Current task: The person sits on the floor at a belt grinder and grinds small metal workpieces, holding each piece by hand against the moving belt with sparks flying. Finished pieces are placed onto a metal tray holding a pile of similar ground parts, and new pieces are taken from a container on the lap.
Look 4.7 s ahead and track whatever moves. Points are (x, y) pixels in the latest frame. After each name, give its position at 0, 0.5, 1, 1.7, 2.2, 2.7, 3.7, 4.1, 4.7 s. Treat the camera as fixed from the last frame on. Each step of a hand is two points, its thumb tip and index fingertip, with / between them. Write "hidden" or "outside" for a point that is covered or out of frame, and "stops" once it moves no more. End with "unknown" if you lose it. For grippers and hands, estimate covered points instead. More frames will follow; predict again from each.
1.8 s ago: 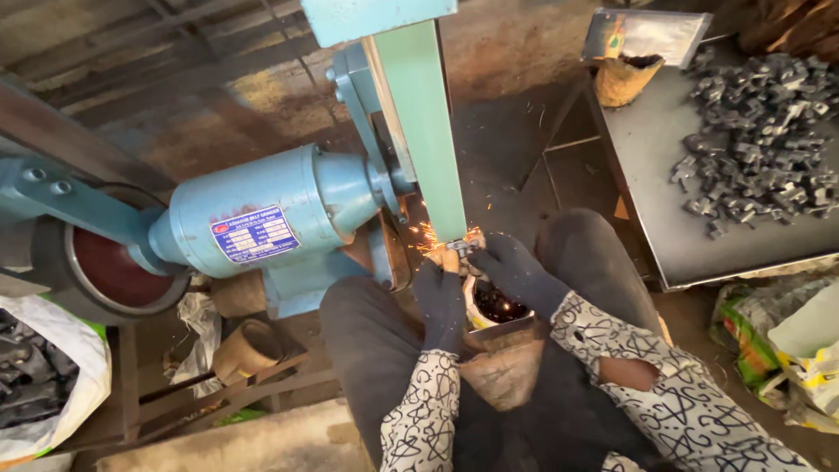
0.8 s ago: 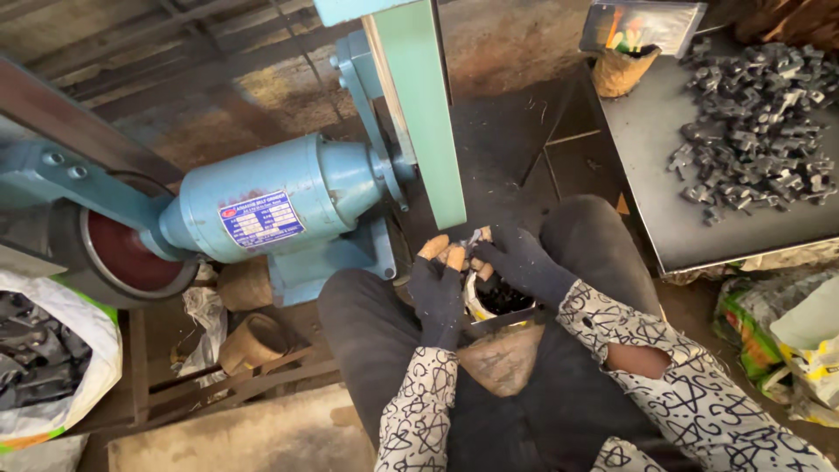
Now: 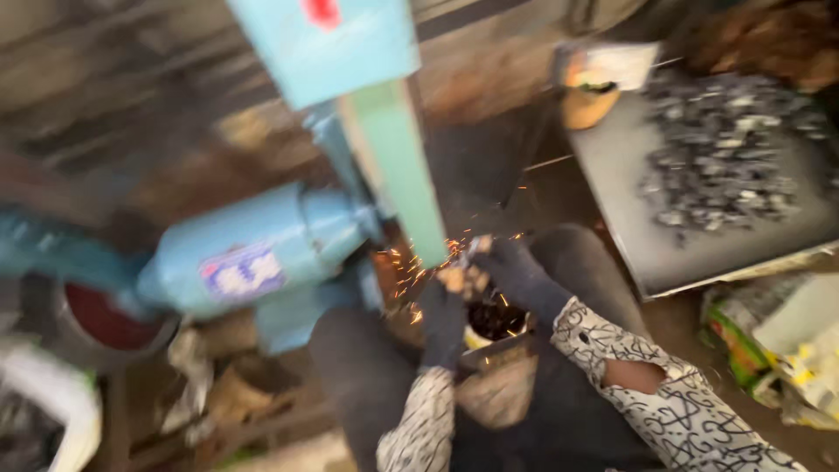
small metal workpiece: hidden hidden (450, 304) (452, 274) (457, 264) (459, 278) (469, 264) (462, 283) (464, 261)
left hand: (456, 279)/(459, 279) (505, 312)/(497, 310) (436, 289)/(441, 277) (440, 280)/(448, 282) (446, 280)/(455, 289) (449, 282)/(451, 268) (453, 275)/(459, 273) (449, 292)/(444, 280) (450, 276)/(454, 274)
right hand: (475, 261)/(473, 257) (617, 179)/(629, 170) (447, 325)/(448, 329) (452, 289)/(453, 295) (460, 279)/(455, 281) (462, 285)/(459, 275) (478, 276)/(479, 278) (469, 286)/(465, 282) (468, 264)/(467, 268)

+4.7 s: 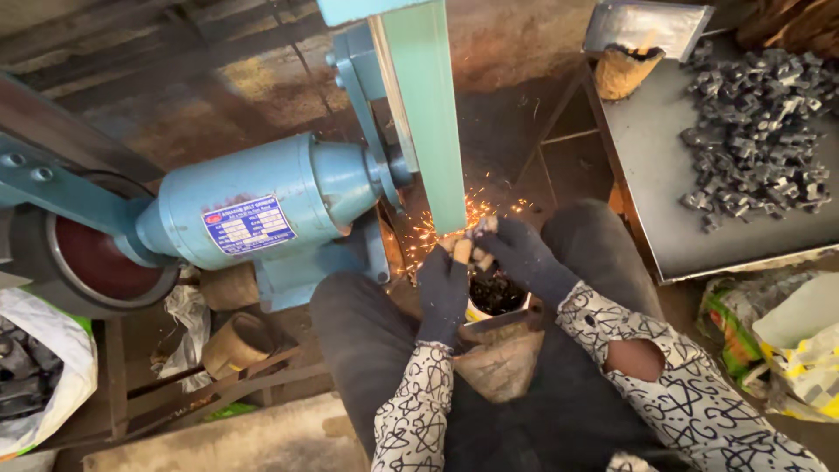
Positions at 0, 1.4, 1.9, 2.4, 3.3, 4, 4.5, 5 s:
small metal workpiece: hidden hidden (448, 270) (457, 239) (469, 234) (460, 240) (482, 238) (469, 238)
left hand: (461, 246)/(464, 244) (501, 284)/(492, 274) (432, 260)/(440, 251) (446, 250)/(454, 240) (458, 254)/(464, 259) (448, 245)/(454, 242) (469, 245)/(470, 241) (456, 252)/(453, 245)
right hand: (481, 235)/(478, 239) (645, 102)/(655, 84) (460, 275)/(462, 271) (461, 260)/(455, 261) (473, 251)/(468, 248) (471, 245)/(473, 247) (493, 246)/(488, 239) (473, 247)/(470, 253)

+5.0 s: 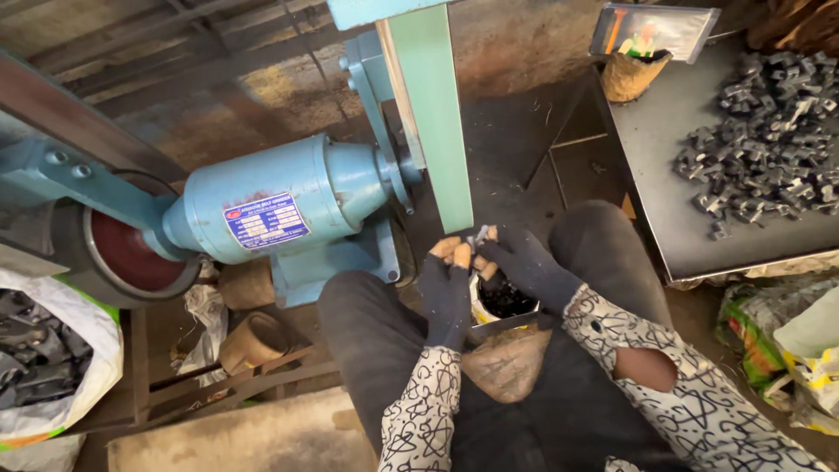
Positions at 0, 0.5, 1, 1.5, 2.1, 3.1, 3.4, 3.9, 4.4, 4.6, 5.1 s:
small metal workpiece: hidden hidden hidden (479, 253) (462, 240) (477, 236) (472, 247) (472, 240) (482, 255) (478, 254) (477, 230)
left hand: (465, 251)/(462, 244) (470, 247)/(474, 246) (520, 297)/(510, 293) (461, 248)/(474, 238) (454, 252)/(459, 242) (468, 252)/(471, 245) (470, 251)/(472, 239) (461, 247)/(467, 246) (464, 250)/(470, 249) (469, 262)/(458, 249) (464, 246)/(466, 239)
right hand: (482, 246)/(479, 253) (489, 230)/(483, 234) (669, 164)/(685, 147) (490, 243)/(488, 244) (468, 260)/(466, 264) (481, 250)/(476, 249) (483, 258)/(481, 250) (483, 246)/(485, 244) (498, 259)/(494, 245) (489, 264)/(485, 252) (479, 239)/(480, 245)

